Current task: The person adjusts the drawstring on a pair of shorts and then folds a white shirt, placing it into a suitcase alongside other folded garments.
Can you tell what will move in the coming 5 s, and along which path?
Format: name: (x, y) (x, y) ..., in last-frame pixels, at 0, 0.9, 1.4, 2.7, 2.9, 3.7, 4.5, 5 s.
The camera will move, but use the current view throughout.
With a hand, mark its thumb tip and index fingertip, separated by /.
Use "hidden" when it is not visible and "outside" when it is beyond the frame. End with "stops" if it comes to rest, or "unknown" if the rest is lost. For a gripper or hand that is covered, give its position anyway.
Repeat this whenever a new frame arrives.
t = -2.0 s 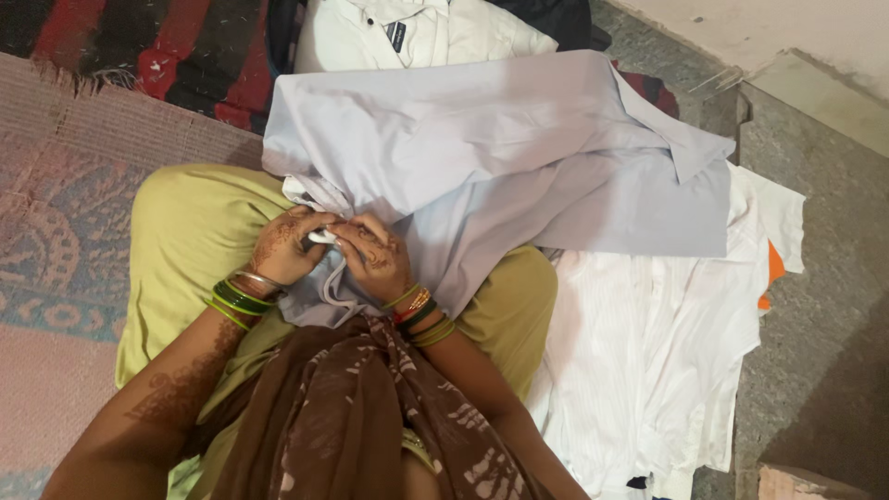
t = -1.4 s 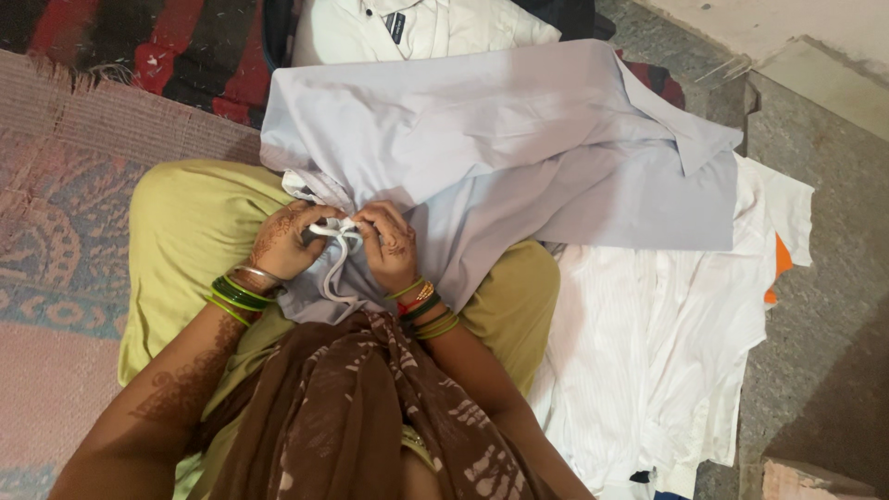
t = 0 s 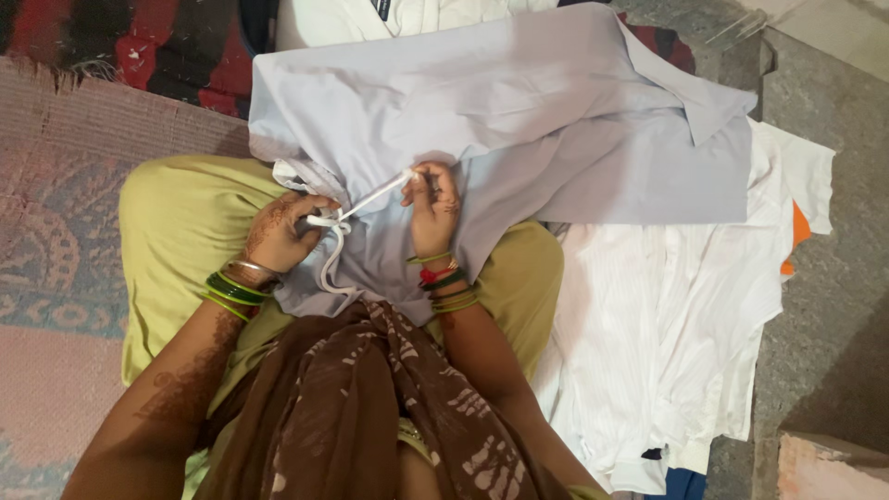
light grey drawstring trousers: (472, 139) (467, 141) (467, 152) (463, 150) (462, 149) (459, 151) stops
left hand: (321, 232)/(332, 205) (318, 234)/(330, 205) (319, 227)/(324, 197) (313, 227)/(323, 205) (312, 227)/(323, 203) (313, 228)/(321, 199) (316, 231)/(323, 203) (312, 219)/(314, 197)
right hand: (417, 175)/(414, 169) (454, 172)/(463, 158) (338, 218)/(331, 208) (352, 211)/(344, 203) (357, 210)/(346, 199) (361, 199)/(353, 190) (360, 204)/(364, 197) (345, 227)/(336, 214)

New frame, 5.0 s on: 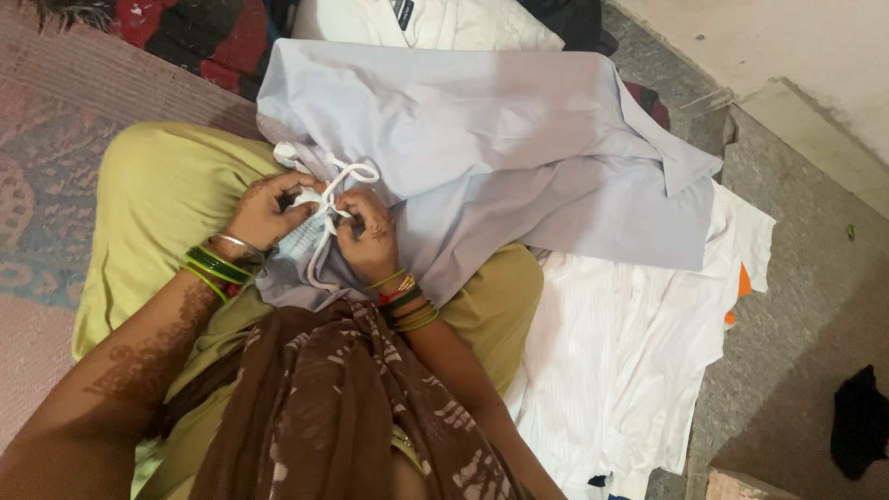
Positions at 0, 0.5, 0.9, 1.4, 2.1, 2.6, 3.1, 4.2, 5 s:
left hand: (314, 208)/(319, 187) (323, 222)/(321, 194) (319, 227)/(325, 197) (321, 232)/(325, 191) (306, 229)/(336, 217) (291, 291)/(308, 266) (133, 313)/(125, 308) (323, 231)/(324, 194) (325, 228)/(323, 192)
right hand: (347, 220)/(341, 207) (335, 211)/(335, 202) (344, 208)/(344, 206) (354, 203)/(353, 204) (359, 201)/(364, 199) (362, 211)/(349, 208) (423, 179)/(441, 146) (333, 222)/(333, 206) (335, 215)/(332, 212)

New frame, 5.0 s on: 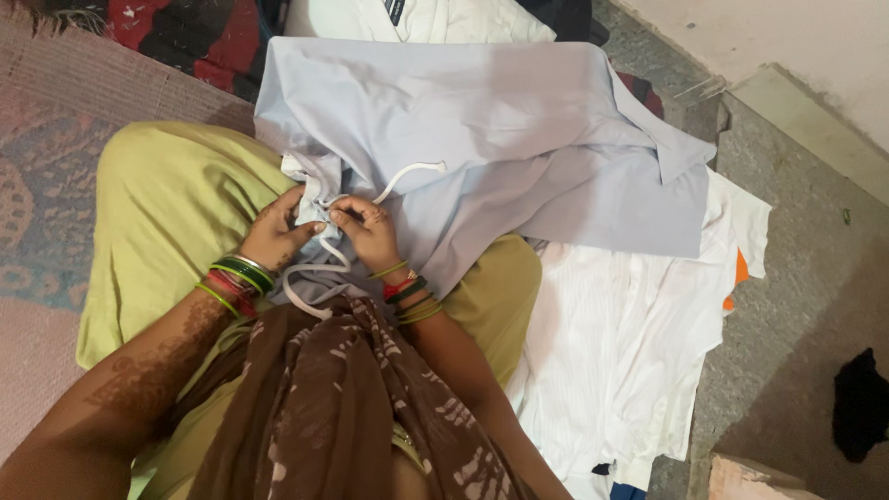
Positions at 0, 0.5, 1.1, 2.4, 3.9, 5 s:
light grey drawstring trousers: (465, 157) (467, 154) (466, 152) (472, 156) (454, 170) (471, 211)
left hand: (323, 227)/(322, 190) (320, 230)/(326, 190) (314, 219)/(316, 182) (312, 215)/(311, 185) (301, 216)/(301, 188) (288, 223)/(294, 196)
right hand: (333, 214)/(330, 211) (338, 210)/(334, 213) (343, 204)/(336, 197) (333, 230)/(323, 212) (499, 234)/(509, 218) (533, 300)/(543, 261)

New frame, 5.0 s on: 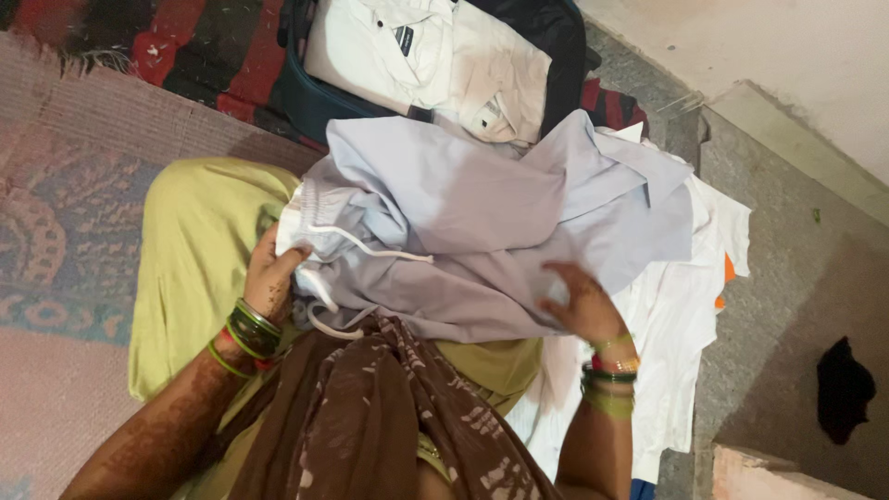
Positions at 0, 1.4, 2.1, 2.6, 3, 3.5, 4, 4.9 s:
light grey drawstring trousers: (479, 222) (534, 215) (518, 214) (505, 227) (506, 229) (705, 358) outside (645, 295)
left hand: (303, 249)/(306, 222) (402, 361)/(442, 344) (371, 344)/(394, 302) (351, 264)/(348, 247) (379, 295)/(388, 282) (547, 356)/(578, 346) (639, 469)/(644, 465) (578, 108)/(594, 67)
right hand: (545, 302)/(551, 264) (416, 265)/(386, 254) (424, 272)/(412, 261) (554, 206)/(564, 194) (501, 212)/(503, 197) (749, 441)/(772, 422) outside (780, 188)/(798, 166)

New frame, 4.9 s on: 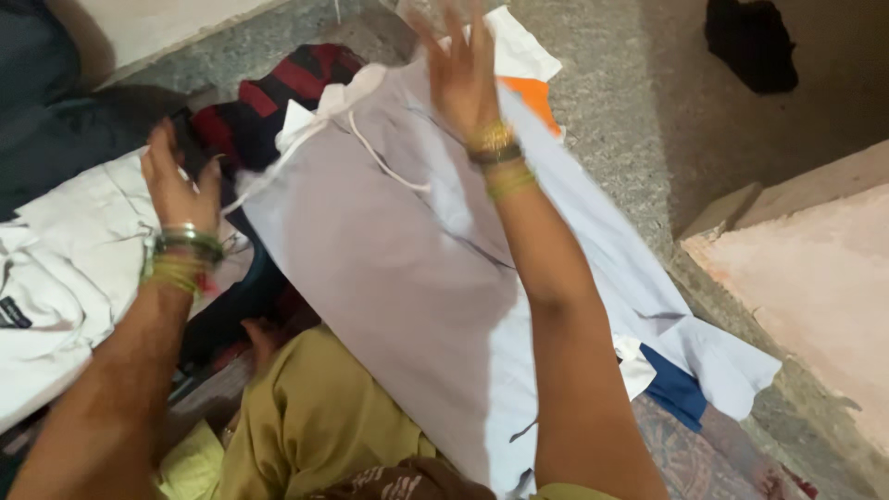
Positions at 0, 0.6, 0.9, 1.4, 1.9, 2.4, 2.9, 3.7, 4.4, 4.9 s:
light grey drawstring trousers: (444, 250) (419, 237) (428, 251) (438, 247) (458, 244) (458, 230) (444, 235) (428, 229) (425, 210) (430, 209)
left hand: (212, 168)/(170, 129) (232, 357)/(236, 331) (276, 293)/(272, 275) (301, 280)/(290, 267) (242, 337)/(223, 326) (335, 269)/(333, 254) (405, 363)/(408, 340) (396, 309)/(407, 294) (410, 335)/(419, 305) (414, 334)/(421, 308)
right hand: (432, 51)/(417, 20) (545, 406)/(543, 377) (571, 408)/(589, 392) (622, 411)/(638, 391) (602, 410)/(605, 366) (637, 461)/(645, 407) (608, 477)/(614, 433) (516, 341)/(519, 327) (602, 277)/(621, 281) (606, 342)/(625, 337)

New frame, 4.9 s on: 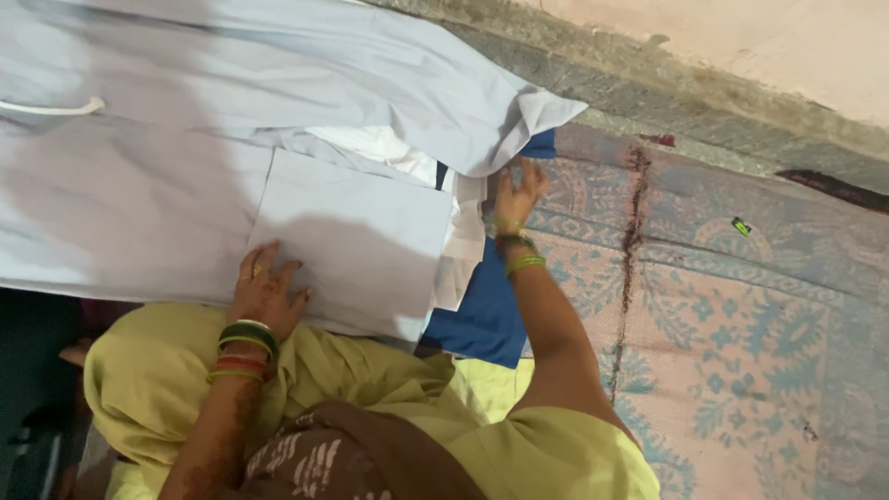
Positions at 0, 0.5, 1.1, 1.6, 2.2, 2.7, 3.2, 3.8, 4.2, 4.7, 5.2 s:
light grey drawstring trousers: (229, 153) (235, 159) (234, 152) (250, 157) (257, 114) stops
left hand: (306, 293)/(297, 263) (305, 290)/(297, 265) (304, 287)/(295, 264) (257, 316)/(251, 288) outside outside outside outside outside outside outside
right hand: (506, 175)/(520, 158) (591, 178)/(606, 174) (537, 87)/(550, 49) (204, 103)/(190, 42) (202, 240)/(154, 203) outside outside outside outside outside outside

